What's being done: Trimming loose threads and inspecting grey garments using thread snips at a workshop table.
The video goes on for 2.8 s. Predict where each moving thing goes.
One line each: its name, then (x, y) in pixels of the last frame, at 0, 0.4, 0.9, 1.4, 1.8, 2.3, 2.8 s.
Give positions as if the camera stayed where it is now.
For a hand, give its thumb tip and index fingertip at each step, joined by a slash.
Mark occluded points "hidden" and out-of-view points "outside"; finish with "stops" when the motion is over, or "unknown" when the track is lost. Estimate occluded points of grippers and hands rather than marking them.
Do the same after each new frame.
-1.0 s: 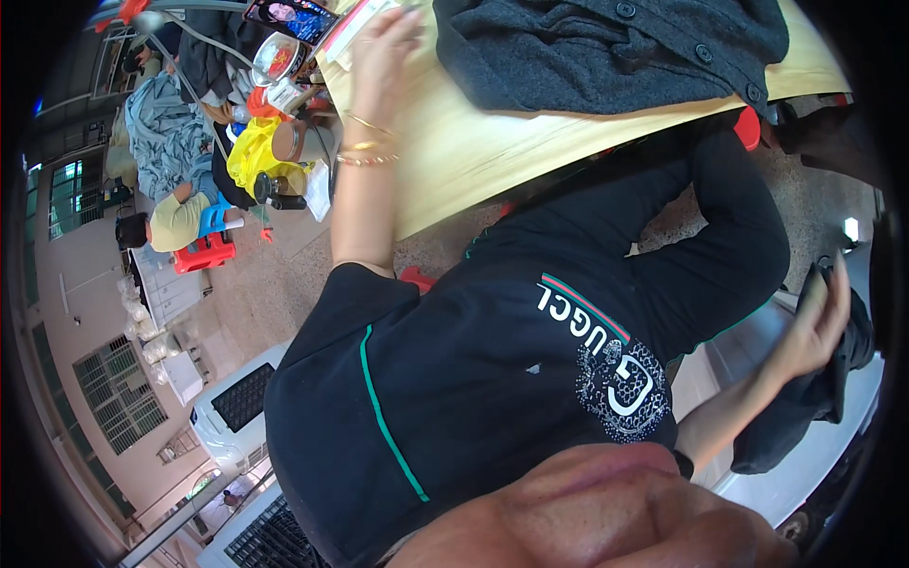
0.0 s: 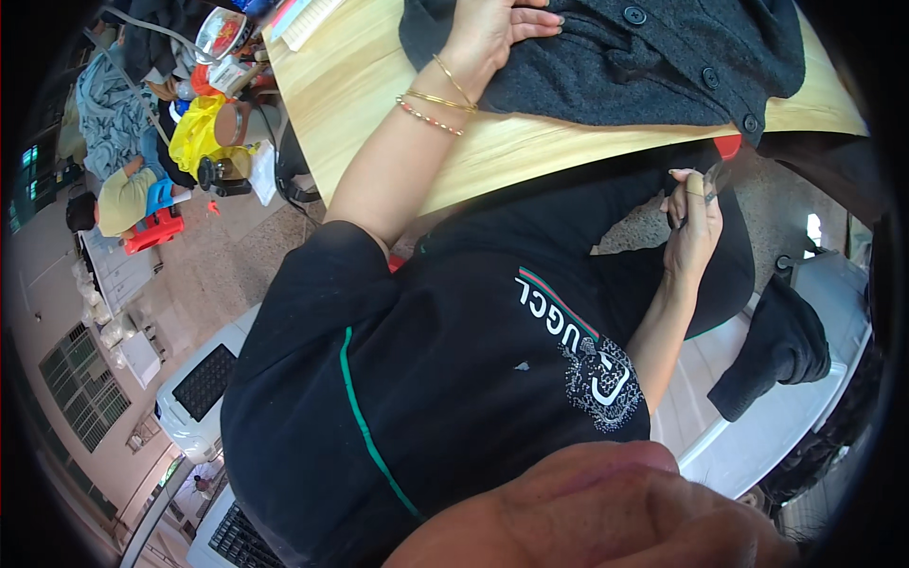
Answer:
thread snips: (709, 185) (706, 188) (702, 193) (692, 192) (681, 192) (684, 169) (706, 122)
dark grey buttoned cardigan: (625, 60) (627, 71) (628, 66) (628, 71) (640, 81) (650, 88) (632, 109)
left hand: outside outside outside (567, 2)/(569, 3) (617, 27)/(622, 36) (638, 21)/(640, 32) (640, 46)/(629, 54)
right hand: (695, 177)/(673, 170) (689, 180)/(674, 174) (683, 181)/(673, 177) (673, 182)/(665, 176) (656, 183)/(652, 178) (689, 178)/(675, 152) (695, 129)/(711, 106)

